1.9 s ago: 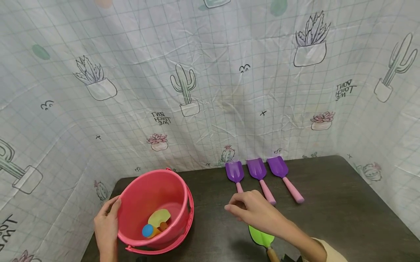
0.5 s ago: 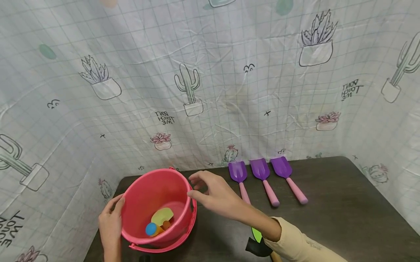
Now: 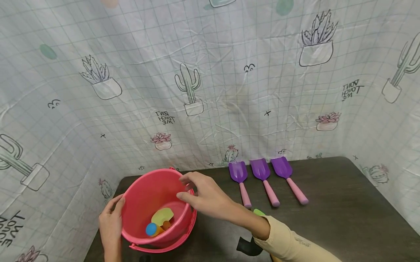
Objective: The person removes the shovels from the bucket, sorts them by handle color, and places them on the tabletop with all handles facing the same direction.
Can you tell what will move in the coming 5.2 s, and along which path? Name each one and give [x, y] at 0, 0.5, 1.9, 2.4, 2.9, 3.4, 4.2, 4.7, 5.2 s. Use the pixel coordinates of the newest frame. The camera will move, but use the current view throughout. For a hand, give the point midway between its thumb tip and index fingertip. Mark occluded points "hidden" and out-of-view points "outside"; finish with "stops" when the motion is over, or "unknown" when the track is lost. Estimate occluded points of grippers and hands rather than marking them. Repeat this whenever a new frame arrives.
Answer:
right hand: [186, 187] [177, 190] [161, 200] [162, 210] [161, 219] [158, 223] [161, 221] stops

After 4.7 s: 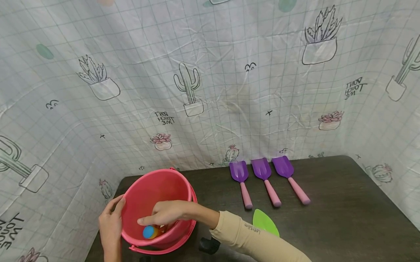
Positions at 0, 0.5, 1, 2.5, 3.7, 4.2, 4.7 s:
green trowel with yellow handle and blue cap: [156, 232] [156, 232] [157, 232] [163, 214] [170, 197] [185, 183] [187, 175]
right hand: [161, 223] [162, 225] [162, 226] [177, 202] [188, 189] [198, 180] [203, 174]

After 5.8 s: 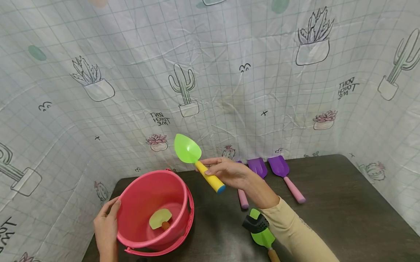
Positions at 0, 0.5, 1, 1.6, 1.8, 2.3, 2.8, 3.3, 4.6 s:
green trowel with yellow handle and blue cap: [199, 164] [206, 162] [216, 161] [227, 160] [231, 160] [237, 162] [246, 163] [250, 166] [267, 177]
right hand: [208, 168] [214, 164] [223, 164] [234, 163] [238, 162] [245, 164] [252, 166] [257, 167] [276, 178]

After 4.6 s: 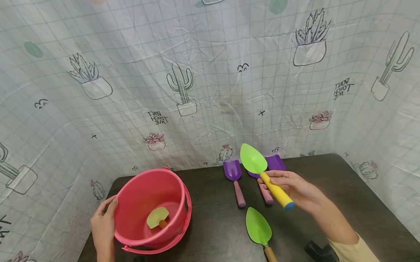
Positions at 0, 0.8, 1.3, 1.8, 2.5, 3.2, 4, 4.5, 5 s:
green trowel with yellow handle and blue cap: [264, 176] [276, 186] [283, 195] [289, 207] [294, 217] [299, 224] [297, 228] [297, 231] [296, 232]
right hand: [273, 177] [283, 187] [290, 196] [295, 208] [299, 218] [307, 224] unknown

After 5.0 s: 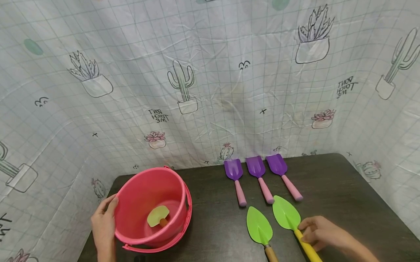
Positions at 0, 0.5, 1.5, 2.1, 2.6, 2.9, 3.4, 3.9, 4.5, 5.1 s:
right hand: [307, 233] [307, 233] [291, 203] [276, 194] [256, 188] [240, 183] [214, 178] [192, 180] [178, 185] [162, 196]

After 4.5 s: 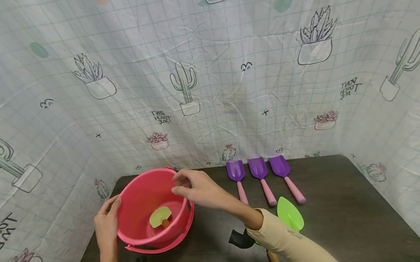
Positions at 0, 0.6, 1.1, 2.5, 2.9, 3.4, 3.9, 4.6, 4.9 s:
pale green shovel with wooden handle: [164, 221] [164, 221] [164, 221] [164, 221] [164, 221] [164, 221] [152, 224] [153, 227] [154, 227]
right hand: [180, 186] [165, 197] [164, 206] [163, 224] [163, 225] [164, 224] [166, 225] [169, 223] [170, 224]

